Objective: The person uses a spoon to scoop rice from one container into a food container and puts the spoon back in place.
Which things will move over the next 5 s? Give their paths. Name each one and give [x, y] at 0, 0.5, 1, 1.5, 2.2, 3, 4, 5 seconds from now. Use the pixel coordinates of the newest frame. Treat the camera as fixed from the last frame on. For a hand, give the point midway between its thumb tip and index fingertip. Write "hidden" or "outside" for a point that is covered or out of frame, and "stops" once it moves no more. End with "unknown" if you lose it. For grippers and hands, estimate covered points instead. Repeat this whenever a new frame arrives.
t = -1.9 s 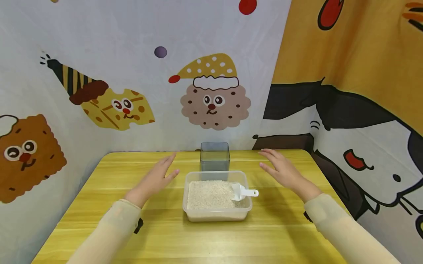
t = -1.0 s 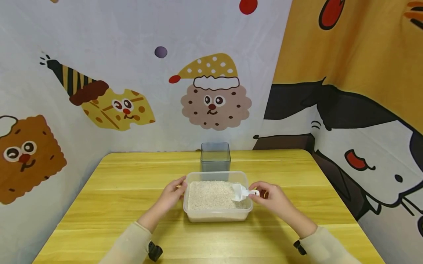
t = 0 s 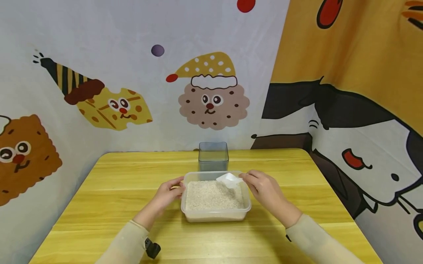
white plastic scoop: [232, 180] [227, 185] [225, 186] [225, 186] [223, 186] [223, 179] [226, 164] [224, 148]
right hand: [243, 179] [240, 180] [240, 180] [240, 179] [240, 180] [245, 175] [248, 162] [242, 142]

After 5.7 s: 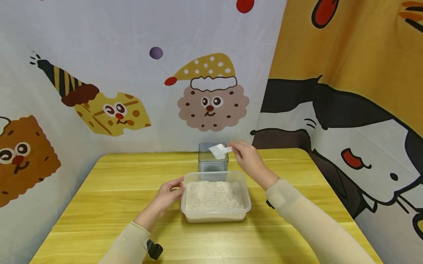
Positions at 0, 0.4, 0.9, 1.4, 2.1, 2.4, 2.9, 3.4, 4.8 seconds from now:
white plastic scoop: [221, 151] [223, 150] [226, 153] [224, 169] [215, 182] [213, 186] [208, 189] [206, 190] [215, 179]
right hand: [231, 148] [240, 146] [247, 151] [245, 164] [230, 178] [227, 180] [220, 183] [221, 182] [236, 173]

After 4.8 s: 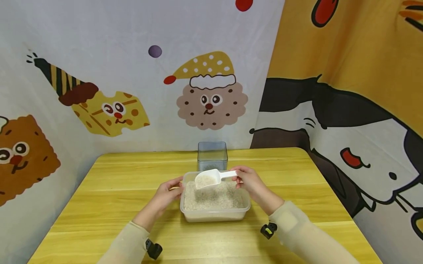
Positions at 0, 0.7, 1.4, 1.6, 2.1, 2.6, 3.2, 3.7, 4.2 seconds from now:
white plastic scoop: [213, 177] [220, 168] [222, 152] [221, 148] [220, 146] [222, 147] [223, 147] stops
right hand: [234, 172] [242, 163] [243, 151] [243, 146] [241, 144] [241, 142] [237, 141] [235, 143] [246, 146]

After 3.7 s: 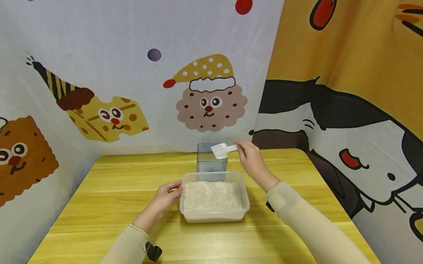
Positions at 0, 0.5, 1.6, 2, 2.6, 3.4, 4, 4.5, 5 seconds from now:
white plastic scoop: [223, 150] [225, 151] [225, 180] [224, 186] [223, 190] [214, 193] [212, 192] [213, 191] [215, 187]
right hand: [236, 145] [246, 148] [240, 171] [237, 176] [235, 181] [226, 183] [225, 183] [229, 182] [234, 179]

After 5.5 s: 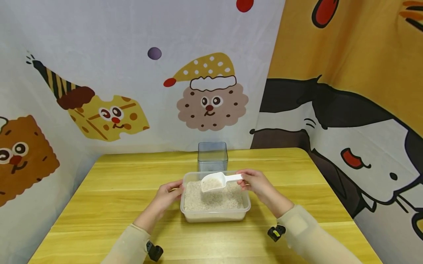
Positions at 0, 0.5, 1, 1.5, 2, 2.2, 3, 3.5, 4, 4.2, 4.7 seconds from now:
white plastic scoop: [219, 181] [220, 178] [222, 164] [223, 152] [225, 149] [226, 149] [230, 149] [228, 148] [225, 152] stops
right hand: [240, 175] [242, 173] [244, 161] [245, 151] [246, 149] [247, 148] [249, 144] [244, 143] [236, 150] [241, 148] [248, 151]

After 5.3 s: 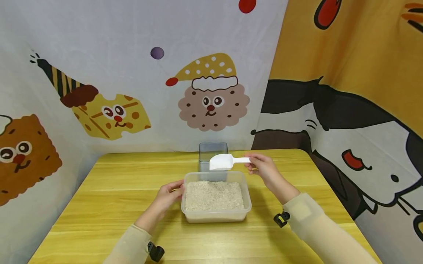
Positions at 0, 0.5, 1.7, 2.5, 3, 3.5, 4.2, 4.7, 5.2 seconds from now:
white plastic scoop: [227, 161] [228, 178] [237, 191] [233, 193] [222, 193] [218, 193] [213, 193] [214, 187] [219, 182]
right hand: [249, 157] [247, 169] [246, 180] [245, 181] [236, 183] [232, 184] [228, 184] [233, 179] [240, 176]

